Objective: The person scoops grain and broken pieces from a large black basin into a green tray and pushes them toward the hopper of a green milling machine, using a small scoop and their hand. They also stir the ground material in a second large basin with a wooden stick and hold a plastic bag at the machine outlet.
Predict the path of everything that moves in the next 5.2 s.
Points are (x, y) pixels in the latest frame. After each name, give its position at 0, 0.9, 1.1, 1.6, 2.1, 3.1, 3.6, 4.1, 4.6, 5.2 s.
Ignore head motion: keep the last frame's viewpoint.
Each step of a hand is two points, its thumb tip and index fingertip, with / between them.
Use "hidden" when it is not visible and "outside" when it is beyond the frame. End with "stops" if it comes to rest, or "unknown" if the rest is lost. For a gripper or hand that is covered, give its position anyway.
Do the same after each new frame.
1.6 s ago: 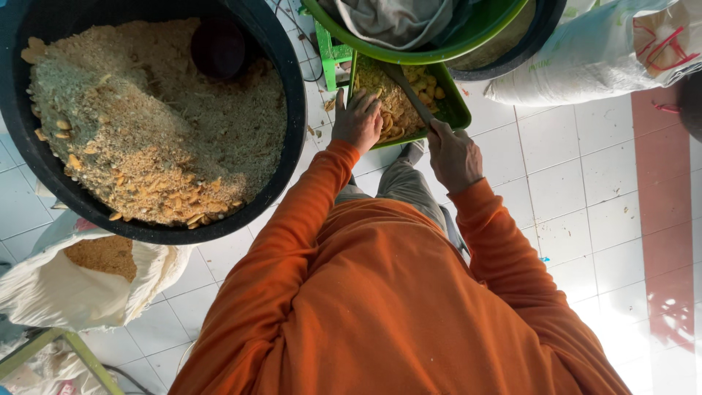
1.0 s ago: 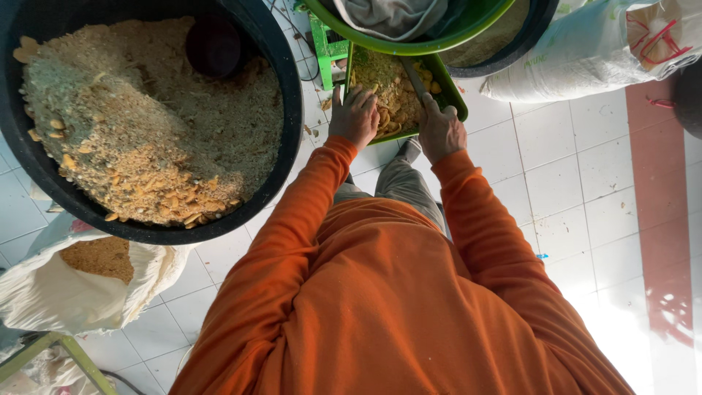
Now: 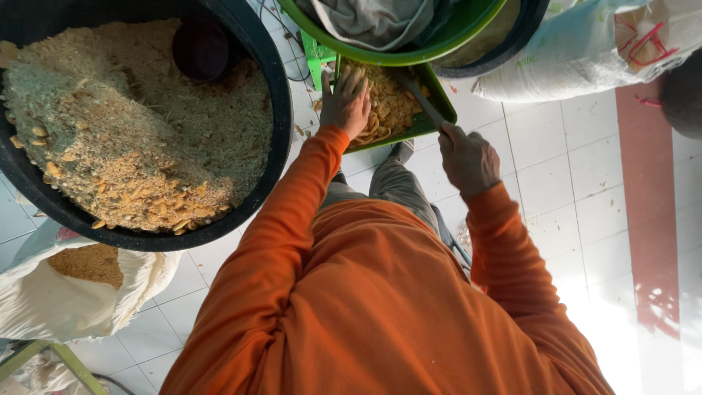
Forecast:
wooden spatula: (429, 109) (421, 96) (411, 95) (412, 96) (388, 93) (441, 121) (420, 96) (405, 85) (390, 93) (386, 94)
left hand: (369, 95)/(366, 76) (364, 110)/(363, 92) (365, 110)/(363, 91) (364, 110)/(362, 91) (364, 111)/(362, 94) (365, 113)/(363, 93) (366, 112)/(365, 92) (363, 113)/(363, 96) stops
right hand: (444, 140)/(446, 128) (425, 117)/(426, 107) (423, 121)/(426, 110) (416, 115)/(417, 108) (396, 112)/(397, 101) (455, 153)/(457, 139) (428, 121)/(430, 109) (408, 107)/(414, 88) (400, 122)/(404, 112) (389, 113)/(394, 95)

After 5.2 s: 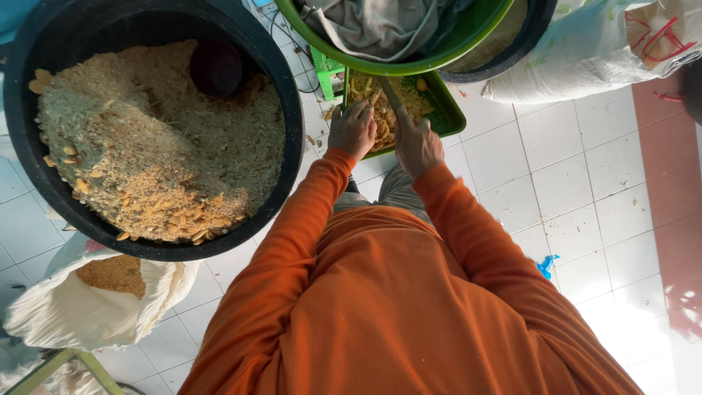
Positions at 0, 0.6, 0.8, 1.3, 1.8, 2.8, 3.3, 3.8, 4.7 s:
wooden spatula: (395, 102) (418, 104) (420, 101) (403, 93) (412, 89) (422, 101) (421, 94) (432, 106) (417, 96)
right hand: (398, 121)/(402, 102) (432, 136)/(435, 121) (427, 127)/(430, 113) (415, 122)/(419, 105) (421, 118)/(425, 101) (434, 130)/(435, 118) (432, 116)/(434, 106) (444, 134)/(444, 121) (425, 117)/(428, 103)

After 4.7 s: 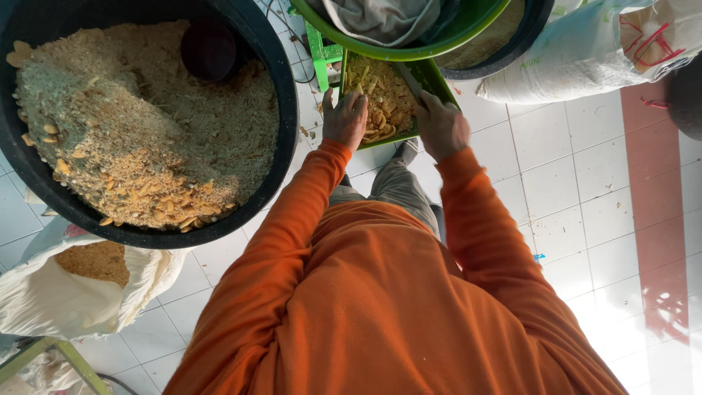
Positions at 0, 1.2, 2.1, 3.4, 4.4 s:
wooden spatula: (415, 88) (398, 94) (391, 94) (463, 125) (409, 102)
left hand: (364, 104)/(364, 98) (362, 107)/(361, 105) (359, 106)/(359, 103) (392, 90)/(394, 60) (368, 115)/(366, 97)
right hand: (421, 109)/(425, 96) (407, 120)/(411, 110) (395, 113)/(399, 99) (485, 166)/(489, 149) (429, 135)/(428, 120)

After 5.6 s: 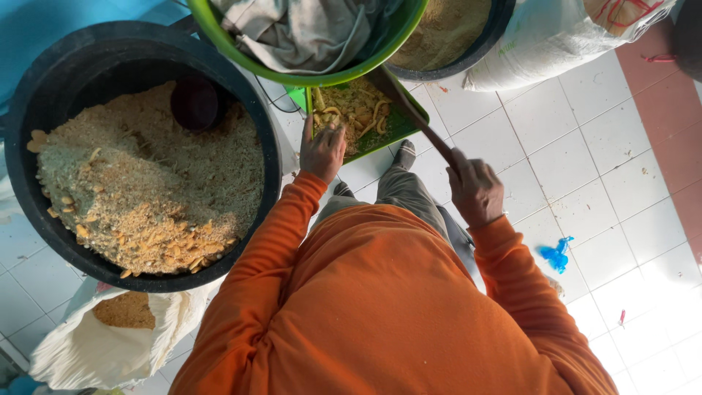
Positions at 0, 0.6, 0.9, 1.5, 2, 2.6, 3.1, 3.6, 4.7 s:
wooden spatula: (422, 125) (483, 116) (487, 70) (430, 18) hidden hidden (416, 19) hidden (416, 52)
clear plastic bag: hidden (392, 5) (392, 5) (392, 5) (392, 5) (392, 5) (382, 14) (385, 12) (364, 38)
left hand: (342, 138)/(344, 125) (388, 100)/(392, 89) (387, 69)/(384, 61) (385, 78)/(375, 72) (393, 74)/(379, 67) (389, 46)/(378, 31) (389, 39)/(376, 19) (394, 23)/(393, 21) (360, 25)/(349, 24)
right hand: (447, 169)/(454, 149) (493, 173)/(508, 158) (524, 83)/(531, 80) (454, 8)/(455, 6) (362, 44)/(356, 43) (396, 29)/(389, 26) (424, 6)/(422, 9) (379, 35)/(377, 34) (424, 58)/(423, 51)

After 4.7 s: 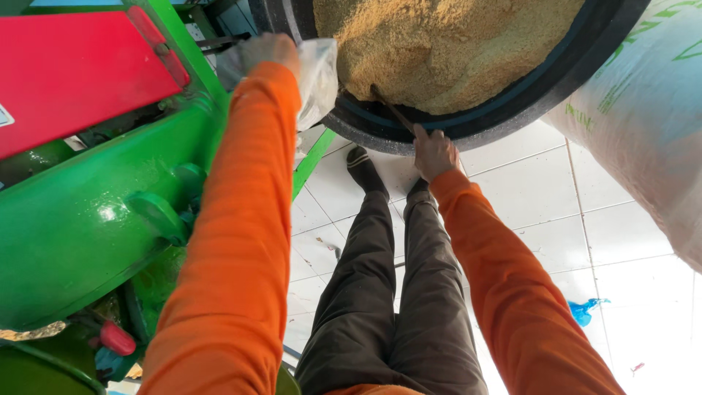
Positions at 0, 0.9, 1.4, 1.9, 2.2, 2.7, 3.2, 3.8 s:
wooden spatula: (396, 113) (388, 97) (427, 40) (408, 85) (415, 44) (428, 91) (393, 92) (396, 108)
clear plastic bag: (311, 79) (310, 72) (312, 79) (294, 84) (293, 91) (303, 85) (309, 90) (315, 92)
left hand: (304, 55)/(289, 46) outside (297, 24)/(286, 35) (378, 89)/(357, 76) (351, 83)/(345, 87) (357, 94)/(356, 50) (368, 123)/(363, 78) (365, 128)/(375, 71)
right hand: (408, 127)/(410, 108) (395, 101)/(393, 86) (438, 64)/(442, 48) (434, 96)/(418, 74) (444, 64)/(425, 32) (451, 129)/(461, 103) (434, 106)/(433, 84) (463, 107)/(457, 97)

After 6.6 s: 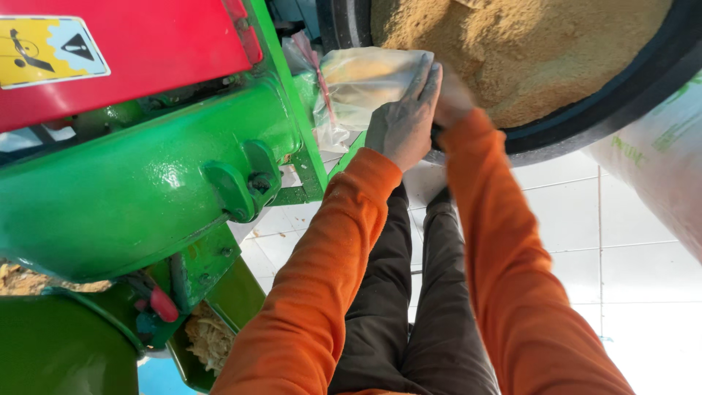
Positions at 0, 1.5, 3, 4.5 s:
wooden spatula: hidden (447, 138) (454, 139) (507, 312)
clear plastic bag: (369, 83) (371, 84) (384, 82) (384, 82)
left hand: (418, 119)/(435, 61) (365, 46)/(358, 20) unknown
right hand: (424, 62)/(415, 42) (451, 160)/(461, 138) (447, 157)/(458, 138) outside/(585, 382)

